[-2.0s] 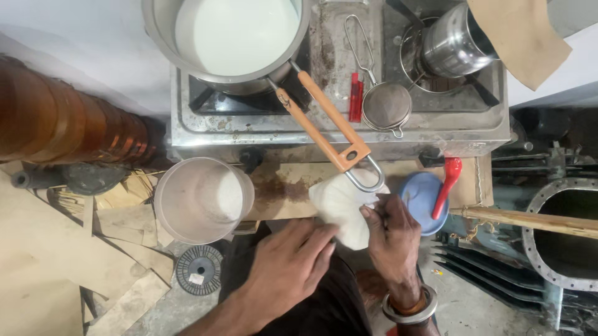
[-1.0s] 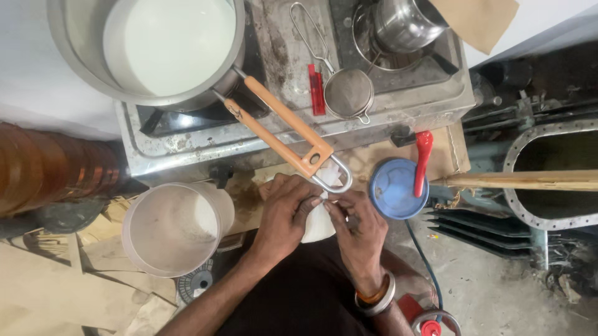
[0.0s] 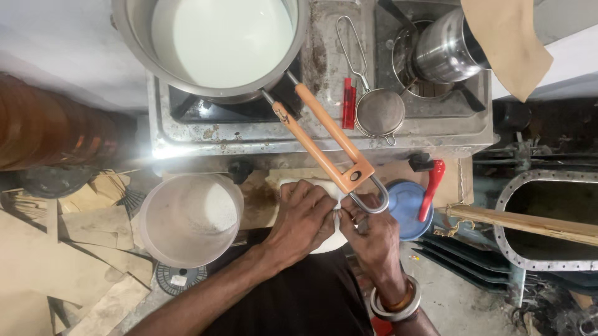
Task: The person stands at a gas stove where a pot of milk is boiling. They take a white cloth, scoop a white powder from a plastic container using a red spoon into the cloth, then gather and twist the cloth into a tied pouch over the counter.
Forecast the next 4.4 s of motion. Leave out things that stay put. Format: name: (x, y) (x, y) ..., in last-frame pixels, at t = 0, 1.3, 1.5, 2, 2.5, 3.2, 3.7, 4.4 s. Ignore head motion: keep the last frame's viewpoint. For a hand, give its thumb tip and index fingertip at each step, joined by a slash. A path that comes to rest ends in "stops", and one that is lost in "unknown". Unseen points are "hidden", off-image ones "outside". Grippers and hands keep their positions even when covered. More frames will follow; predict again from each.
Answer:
left hand: (334, 219)/(334, 208) (334, 212)/(332, 201) (333, 212)/(330, 205) (333, 205)/(331, 200) (333, 209)/(331, 204) (331, 217)/(328, 210) (332, 226)/(330, 210) (321, 224)/(319, 220)
right hand: (340, 213)/(347, 200) (337, 212)/(345, 200) (340, 210)/(343, 199) (344, 207)/(344, 198) (341, 214)/(344, 202) (329, 222)/(337, 208) (337, 224)/(336, 213) (342, 221)/(345, 212)

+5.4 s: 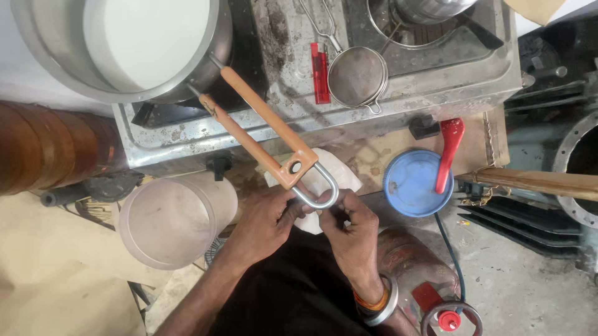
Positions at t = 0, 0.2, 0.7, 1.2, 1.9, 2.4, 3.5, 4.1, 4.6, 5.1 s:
left hand: (304, 207)/(310, 196) (306, 206)/(308, 191) (310, 212)/(303, 197) (309, 203)/(305, 200) (308, 213)/(304, 193) (305, 210)/(303, 193) (303, 208)/(296, 183) (307, 209)/(298, 201) (310, 206)/(302, 194) (302, 213)/(293, 198)
right hand: (323, 210)/(323, 202) (323, 208)/(325, 200) (317, 206)/(323, 200) (312, 208)/(324, 198) (319, 206)/(324, 197) (316, 206)/(324, 194) (314, 208)/(324, 196) (323, 209)/(317, 205) (322, 201)/(315, 207) (312, 206)/(314, 205)

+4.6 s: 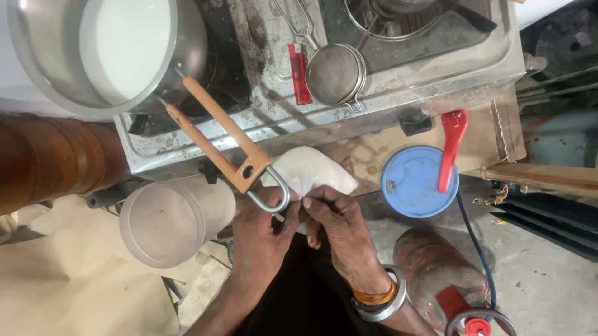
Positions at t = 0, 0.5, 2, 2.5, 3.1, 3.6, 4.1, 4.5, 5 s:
white pouch of powder: (310, 182) (308, 179) (308, 179) (306, 179) (309, 181) (308, 180) (305, 184) (309, 183) (297, 189)
left hand: (297, 208)/(287, 196) (293, 214)/(281, 199) (296, 216)/(288, 201) (294, 205)/(289, 198) (301, 212)/(293, 203) (300, 210)/(294, 198) (280, 210)/(268, 194) (291, 212)/(283, 194) (296, 204)/(289, 188)
right hand: (310, 202)/(304, 208) (304, 207)/(305, 206) (309, 206)/(312, 205) (315, 199)/(314, 195) (312, 207)/(313, 197) (312, 201)/(314, 191) (325, 194)/(324, 186) (313, 207)/(313, 192) (310, 192)/(316, 177)

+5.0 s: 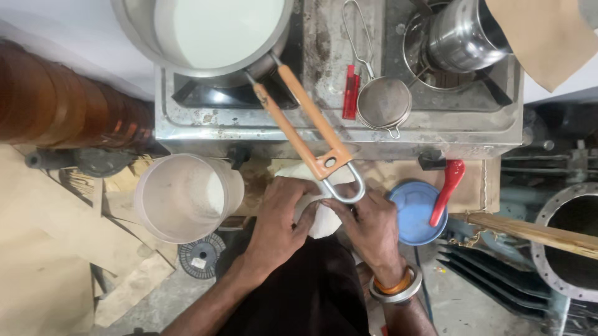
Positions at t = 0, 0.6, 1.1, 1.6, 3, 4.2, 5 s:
left hand: (315, 209)/(315, 192) (323, 193)/(321, 188) (325, 214)/(316, 194) (321, 211)/(308, 199) (313, 206)/(310, 192) (308, 219)/(321, 188) (313, 217)/(315, 202)
right hand: (327, 201)/(336, 189) (333, 195)/(337, 184) (351, 193)/(353, 189) (327, 210)/(332, 208) (336, 198)/(337, 207) (326, 212)/(333, 215) (331, 213)/(343, 218)

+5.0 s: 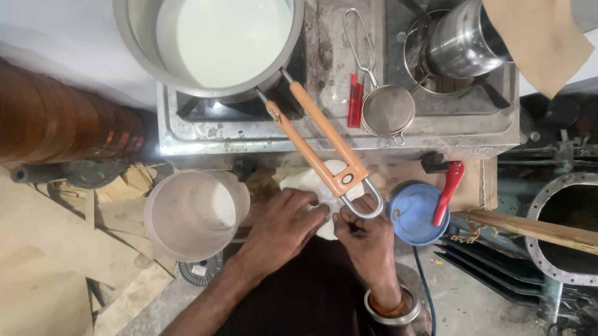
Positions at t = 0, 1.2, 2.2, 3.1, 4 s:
white pouch of powder: (323, 196) (324, 201) (318, 195) (315, 204) (323, 224)
left hand: (321, 224)/(322, 208) (322, 248)/(322, 244) (300, 216)/(284, 185) (265, 205)/(304, 186) (278, 211)/(314, 199)
right hand: (337, 218)/(350, 222) (359, 198)/(368, 188) (364, 194)/(361, 197) (358, 237)/(363, 246) (346, 231)/(329, 168)

